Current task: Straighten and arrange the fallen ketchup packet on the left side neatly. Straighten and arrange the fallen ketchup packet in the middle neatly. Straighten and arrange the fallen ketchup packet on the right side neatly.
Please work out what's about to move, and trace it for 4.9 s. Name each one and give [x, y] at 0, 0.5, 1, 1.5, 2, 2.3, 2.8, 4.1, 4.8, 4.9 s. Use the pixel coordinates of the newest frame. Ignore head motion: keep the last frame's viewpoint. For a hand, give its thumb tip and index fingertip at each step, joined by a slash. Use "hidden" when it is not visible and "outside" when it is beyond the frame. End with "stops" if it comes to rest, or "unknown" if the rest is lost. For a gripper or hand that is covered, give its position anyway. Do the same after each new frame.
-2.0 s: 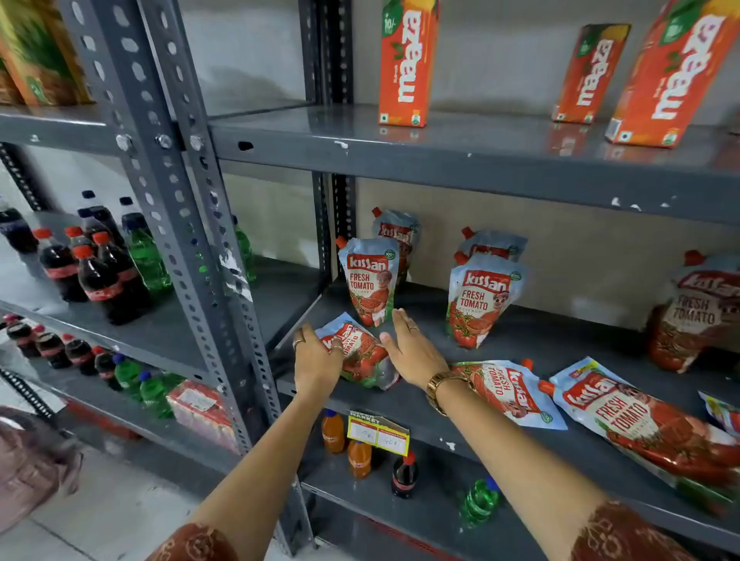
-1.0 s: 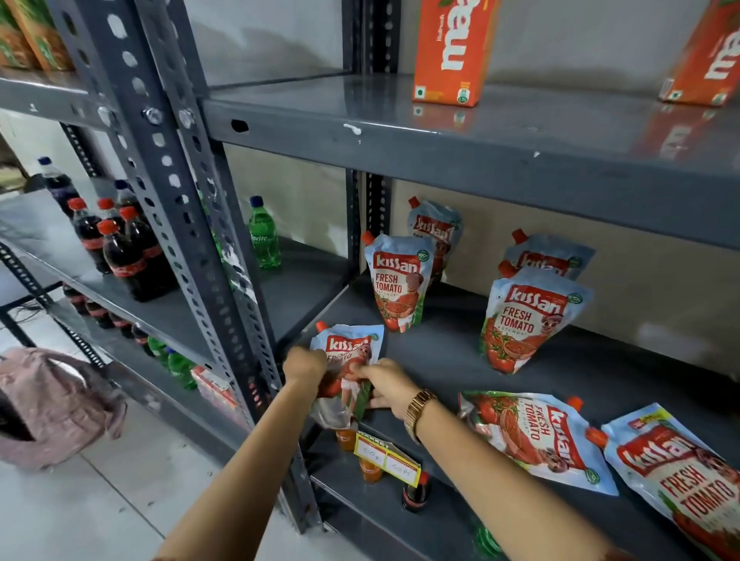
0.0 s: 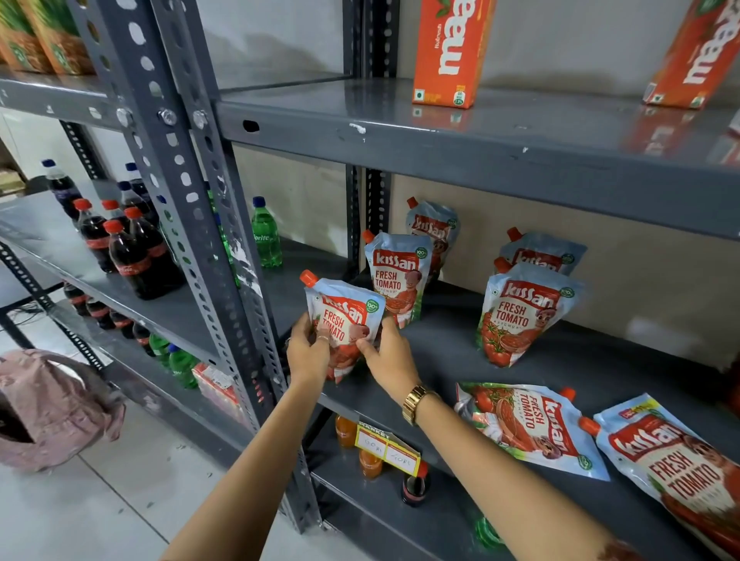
small Kissan ketchup pouch: [531, 425] [531, 425] [524, 421] [498, 427] [530, 379] [523, 386] [515, 385] stops
large Kissan ketchup pouch: [673, 465] [673, 465] [673, 465] [673, 465] [673, 465] [673, 465] [673, 465] [709, 496] outside outside
left hand: [323, 328]/[313, 313] [399, 335]/[400, 325] [498, 391]/[493, 388] [480, 425]/[482, 420] [491, 397]/[496, 351] [493, 396]/[492, 367] [500, 405]/[512, 429] [668, 458]/[663, 426] [706, 427]/[694, 407] [700, 434]/[683, 417]
right hand: [359, 339]/[370, 322] [485, 347]/[484, 335] [521, 435]/[580, 445] [513, 424]/[530, 427] [541, 383]/[553, 368] [547, 392]/[555, 375] [702, 419]/[703, 413] [733, 493]/[726, 488] outside outside

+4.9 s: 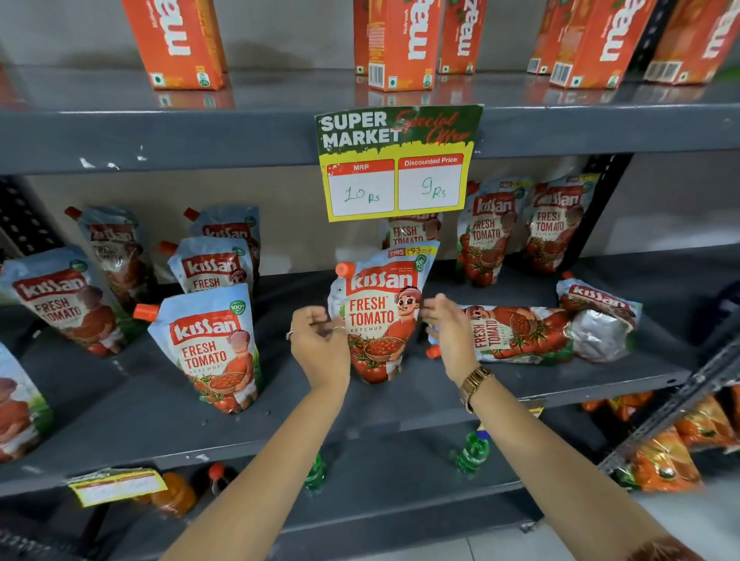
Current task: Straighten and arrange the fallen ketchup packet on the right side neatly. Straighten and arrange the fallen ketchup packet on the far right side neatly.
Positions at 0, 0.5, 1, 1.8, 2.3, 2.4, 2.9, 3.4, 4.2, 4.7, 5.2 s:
large Kissan ketchup pouch: [512, 333] [512, 333] [492, 332] [495, 342] [510, 316] [516, 303] [523, 299] stops
large Kissan ketchup pouch: [599, 320] [599, 320] [599, 320] [599, 320] [599, 320] [599, 320] [599, 320] [599, 320] [613, 330] [627, 307] [661, 295]
left hand: [334, 318]/[325, 311] [400, 338]/[403, 334] [520, 360]/[512, 371] [471, 338]/[466, 341] [480, 323]/[474, 304] [485, 317]/[474, 291] [486, 310]/[470, 299] [593, 282]/[588, 278] [622, 330]/[605, 335] [647, 342]/[619, 304] [648, 331]/[624, 298]
right hand: [439, 298]/[424, 305] [521, 289]/[506, 296] [522, 298]/[521, 302] [502, 333]/[506, 341] [517, 313]/[518, 314] [522, 301]/[523, 295] [559, 286]/[561, 284] [646, 288]/[654, 284] [629, 320]/[625, 322] [640, 314]/[629, 298] [677, 296]/[687, 274]

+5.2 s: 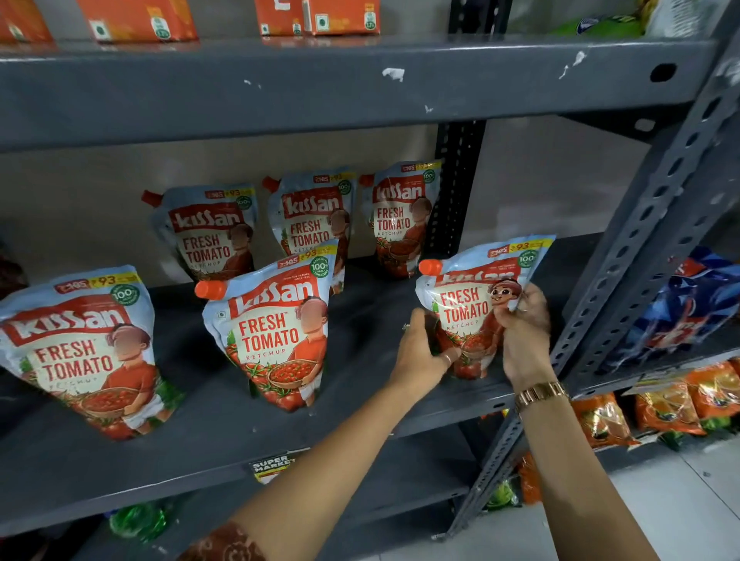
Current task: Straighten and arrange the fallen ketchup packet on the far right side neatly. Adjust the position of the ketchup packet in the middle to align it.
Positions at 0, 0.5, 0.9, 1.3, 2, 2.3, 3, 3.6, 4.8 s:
large Kissan ketchup pouch: [83, 356] [83, 356] [83, 356] [83, 356] [83, 356] [83, 356] [83, 356] [100, 355] [192, 373]
large Kissan ketchup pouch: [273, 330] [273, 330] [273, 330] [273, 330] [287, 329] [301, 329] [345, 341] stops
large Kissan ketchup pouch: [475, 307] [470, 307] [455, 312] stops
left hand: [459, 352]/[440, 312] [459, 365]/[431, 323] [444, 371]/[421, 331] [346, 355]/[345, 336] [275, 380]/[250, 354] [290, 382]/[279, 358] [235, 373]/[232, 356] [79, 399]/[47, 391] [110, 425]/[89, 406]
right hand: [495, 306]/[505, 280] [499, 316]/[475, 323] [482, 324]/[471, 322] [439, 344]/[439, 341] [329, 345]/[318, 338] [338, 345]/[321, 342] [323, 366]/[344, 352] [160, 383]/[175, 353] [174, 431]/[169, 413]

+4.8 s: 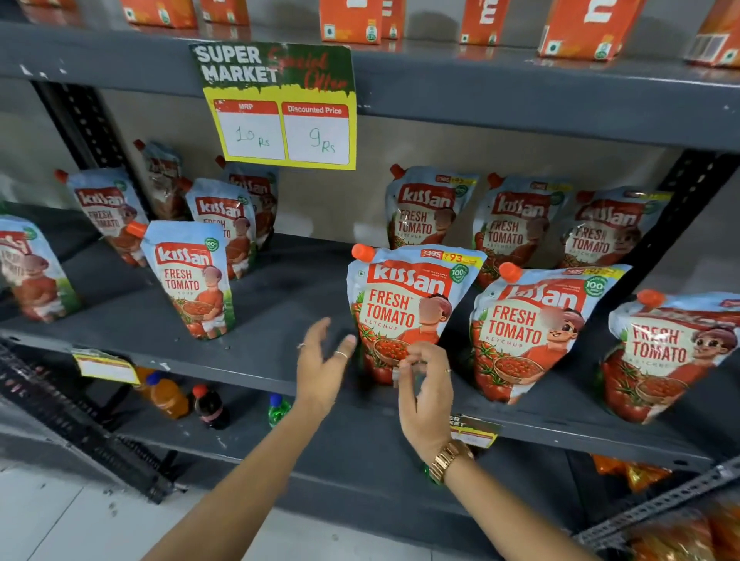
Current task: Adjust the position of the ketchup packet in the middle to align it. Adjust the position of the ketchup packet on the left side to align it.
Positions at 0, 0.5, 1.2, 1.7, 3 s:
small Kissan ketchup pouch: [30, 270] [30, 270] [30, 270] [30, 270] [59, 269]
small Kissan ketchup pouch: [191, 278] [191, 278] [186, 277] [164, 274] [164, 274]
left hand: [345, 337]/[326, 318] [184, 316]/[167, 318] [168, 310]/[165, 295] [70, 302]/[78, 300] [33, 304]/[49, 291]
right hand: [403, 359]/[403, 344] [279, 337]/[278, 312] [187, 314]/[209, 298] [146, 306]/[164, 295] [63, 300]/[86, 297]

